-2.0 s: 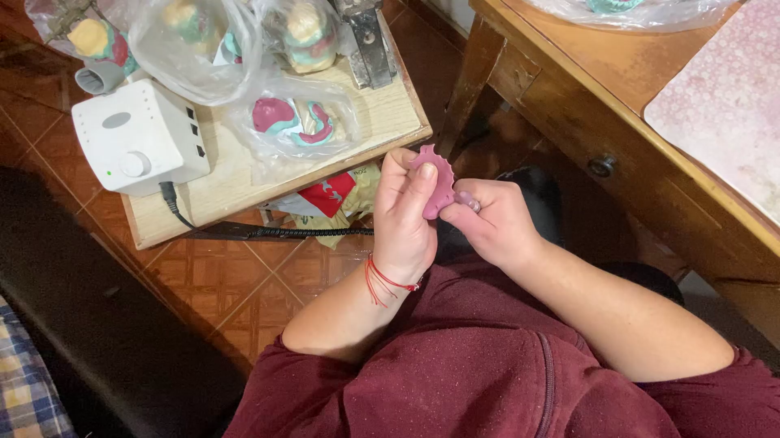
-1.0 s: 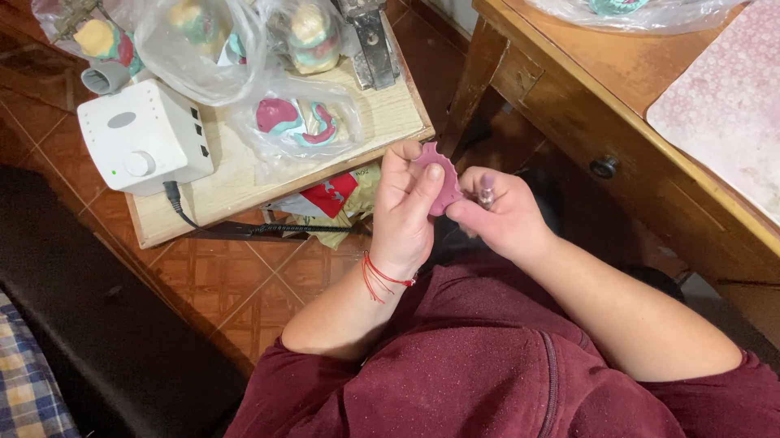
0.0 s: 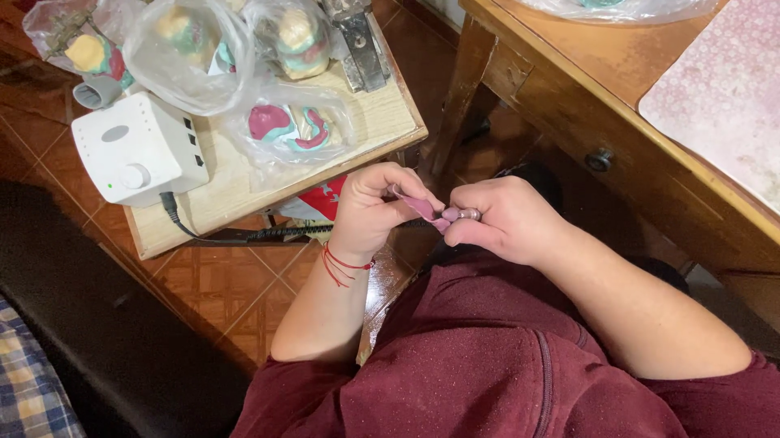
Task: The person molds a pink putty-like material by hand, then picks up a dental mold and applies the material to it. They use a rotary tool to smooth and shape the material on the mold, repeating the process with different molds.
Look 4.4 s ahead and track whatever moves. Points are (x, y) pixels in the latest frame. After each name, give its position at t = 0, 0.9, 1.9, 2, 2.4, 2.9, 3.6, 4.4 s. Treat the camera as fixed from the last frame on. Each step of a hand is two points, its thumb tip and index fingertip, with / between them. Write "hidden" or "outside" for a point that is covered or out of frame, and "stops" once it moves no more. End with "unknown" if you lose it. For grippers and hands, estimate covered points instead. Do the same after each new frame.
pink dental plate: (422, 209) (428, 213) (429, 220) (432, 221) (436, 214) (442, 213) (447, 219) (448, 218)
left hand: (436, 211)/(424, 200) (441, 216)/(434, 199) (438, 226)/(435, 209) (444, 228)/(435, 212) (444, 207)/(432, 202) (448, 209)/(437, 207) (446, 217)/(435, 209) (453, 233)/(450, 215)
right hand: (432, 232)/(472, 226) (433, 247)/(470, 230) (440, 241)/(471, 225) (441, 231)/(469, 228) (436, 234)/(467, 235) (438, 231)/(472, 232) (441, 256)/(466, 237) (440, 258)/(474, 220)

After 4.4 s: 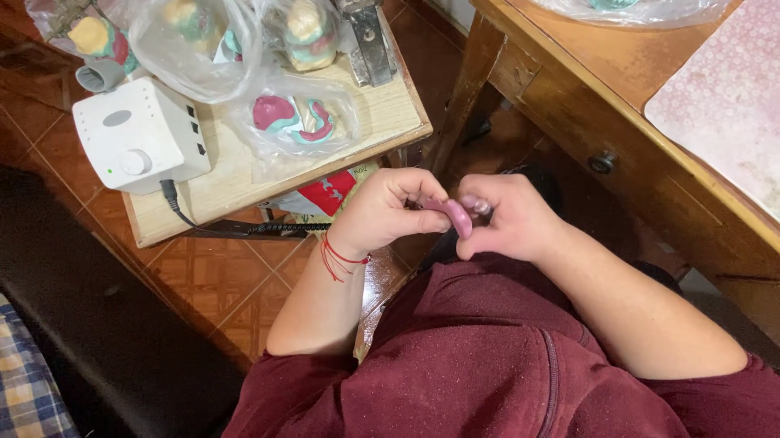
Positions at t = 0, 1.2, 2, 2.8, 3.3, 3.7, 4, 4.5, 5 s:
pink dental plate: (453, 214) (459, 209) (456, 210) (459, 203) (449, 181) (446, 176) (452, 181) (434, 193) (262, 140)
rotary tool handpiece: (481, 207) (489, 199) (498, 197) (498, 192) (471, 201) (472, 196) (498, 172) (493, 187) (493, 180)
left hand: (458, 229)/(455, 210) (456, 215)/(444, 220) (455, 218)/(440, 228) (451, 191)/(446, 216) (435, 176)/(431, 206) (437, 175)/(429, 202) (441, 181)/(434, 206) (430, 194)/(427, 190) (279, 136)/(281, 133)
right hand: (443, 254)/(478, 217) (447, 219)/(485, 208) (447, 211)/(495, 202) (451, 195)/(485, 199) (430, 195)/(456, 202) (433, 193)/(465, 203) (458, 174)/(485, 186) (452, 200)/(455, 192) (458, 189)/(475, 201)

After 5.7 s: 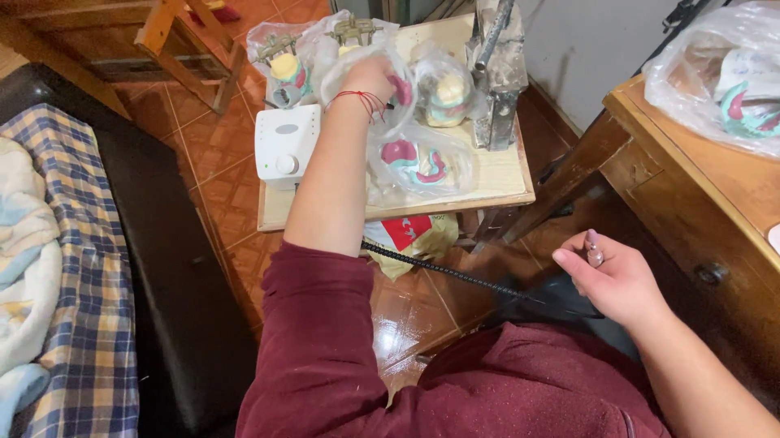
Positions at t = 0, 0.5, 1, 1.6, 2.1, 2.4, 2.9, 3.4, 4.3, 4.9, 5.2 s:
pink dental plate: (400, 89) (396, 88) (391, 83) (361, 104) (552, 222) (557, 237) (565, 237) (561, 231) (557, 241) (562, 245) (564, 248)
rotary tool handpiece: (595, 254) (592, 256) (595, 256) (597, 253) (612, 247) (638, 248) (610, 255) (612, 251) (620, 260) stops
teal dental mold: hidden hidden (385, 94) (350, 107) (553, 213) (585, 219) (573, 234) (567, 233) stops
left hand: (386, 92)/(408, 101) (393, 98)/(381, 98) (382, 84)/(383, 81) (339, 110)/(351, 105) (536, 218)/(540, 206) (542, 224)/(549, 215) (543, 219)/(555, 216) (538, 220)/(540, 213) (543, 230)/(553, 226) (554, 239)/(558, 209) (566, 239)/(568, 208)
right hand: (557, 254)/(562, 264) (555, 255)/(565, 269) (560, 254)/(565, 266) (558, 250)/(564, 264) (551, 250)/(559, 217) (584, 244)/(587, 217) (563, 254)/(561, 219) (568, 258)/(567, 222) (566, 261)/(567, 223) (570, 255)/(569, 225) (562, 261)/(565, 231)

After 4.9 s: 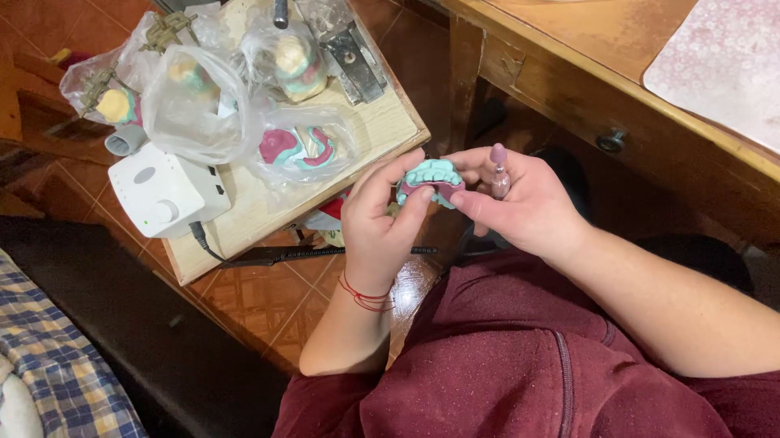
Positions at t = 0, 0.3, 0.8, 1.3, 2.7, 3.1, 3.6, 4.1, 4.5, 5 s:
pink dental plate: (436, 190) (438, 193) (436, 191) (443, 178) (445, 184) (437, 194) (443, 196) (460, 195) (462, 206) (460, 227)
rotary tool handpiece: (500, 180) (501, 181) (506, 179) (524, 160) (524, 180) (513, 168) (518, 170) (516, 189) (525, 195) (519, 214)
teal dental mold: (431, 181) (423, 184) (424, 183) (439, 176) (439, 177) (430, 182) (431, 184) (436, 187) (439, 200) (437, 218)
left hand: (425, 188)/(415, 155) (429, 186)/(419, 153) (422, 186)/(422, 158) (436, 194)/(424, 143) (447, 196)/(438, 151) (436, 189)/(428, 155) (435, 191)/(430, 160) (437, 195)/(425, 169) (443, 210)/(420, 177) (437, 213)/(434, 206)
right hand: (449, 197)/(439, 165) (445, 206)/(439, 172) (449, 201)/(453, 171) (458, 172)/(470, 165) (464, 171)/(470, 163) (454, 197)/(461, 167) (454, 202)/(458, 177) (453, 199)/(459, 168) (455, 211)/(462, 176) (452, 232)/(458, 193)

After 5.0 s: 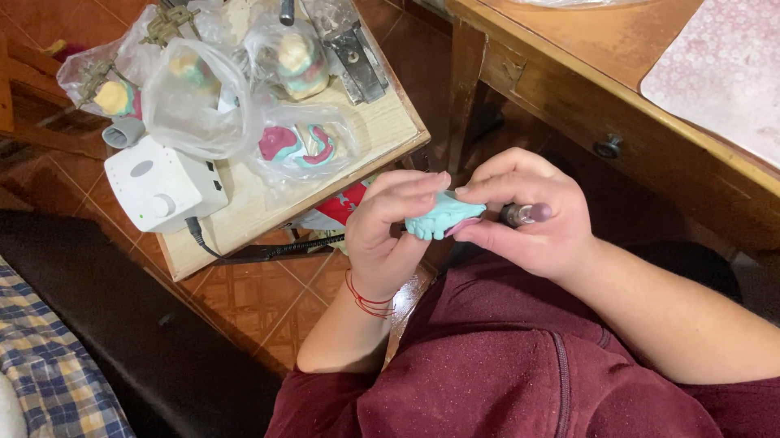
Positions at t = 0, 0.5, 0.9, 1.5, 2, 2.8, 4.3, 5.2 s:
pink dental plate: (462, 226) (465, 219) (457, 196) (418, 215) (428, 194) (416, 218) (419, 208) (410, 215)
rotary tool handpiece: (520, 214) (524, 213) (508, 203) (478, 194) (491, 190) (484, 199) (449, 213) (473, 210)
teal dental mold: (442, 215) (444, 214) (429, 205) (336, 195) (256, 183) (253, 189) stops
left hand: (440, 212)/(437, 204) (431, 227)/(437, 221) (437, 200)/(436, 174) (365, 214)/(332, 174) (262, 184)/(230, 175) (434, 246)/(420, 196) (425, 223)/(431, 215) (426, 241)/(399, 197)
right hand: (454, 231)/(461, 193) (459, 217)/(469, 182) (456, 188)/(460, 176) (438, 226)/(451, 219) (444, 202)/(455, 199) (437, 212)/(446, 196) (443, 226)/(463, 217) (432, 217)/(431, 188)

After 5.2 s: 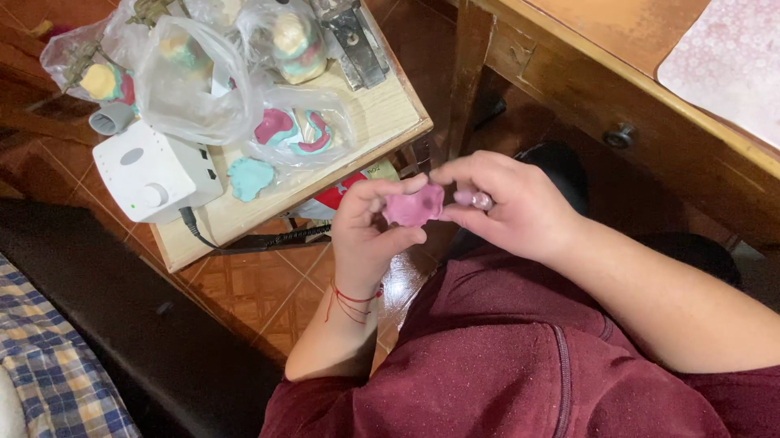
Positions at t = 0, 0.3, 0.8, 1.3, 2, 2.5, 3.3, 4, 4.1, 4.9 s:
pink dental plate: (414, 206) (415, 205) (448, 175) (440, 174) (438, 189) (439, 195) (456, 204) (460, 214) (458, 209) hidden
rotary tool handpiece: (480, 201) (491, 212) (494, 190) (502, 178) (507, 178) (508, 178) (507, 195) (511, 211) (509, 208) (506, 175)
teal dental mold: (250, 178) (250, 178) (234, 183) (238, 178) (424, 185) (427, 190) (426, 202) (429, 218) (427, 215) hidden
left hand: (431, 233)/(404, 187) (434, 235)/(412, 180) (247, 177)/(221, 167) (242, 181)/(222, 170) (442, 219)/(433, 150) (437, 204)/(431, 161) (425, 208)/(428, 176) (431, 222)/(432, 192) (432, 215)/(428, 184) (212, 104)/(217, 96)
right hand: (437, 208)/(436, 178) (440, 208)/(439, 205) (460, 207)/(470, 198) (465, 193)/(467, 188) (457, 190)/(455, 175) (461, 189)/(468, 182) (448, 206)/(455, 191) (450, 220)/(455, 199) (449, 215)/(452, 197) (464, 188)/(455, 162)

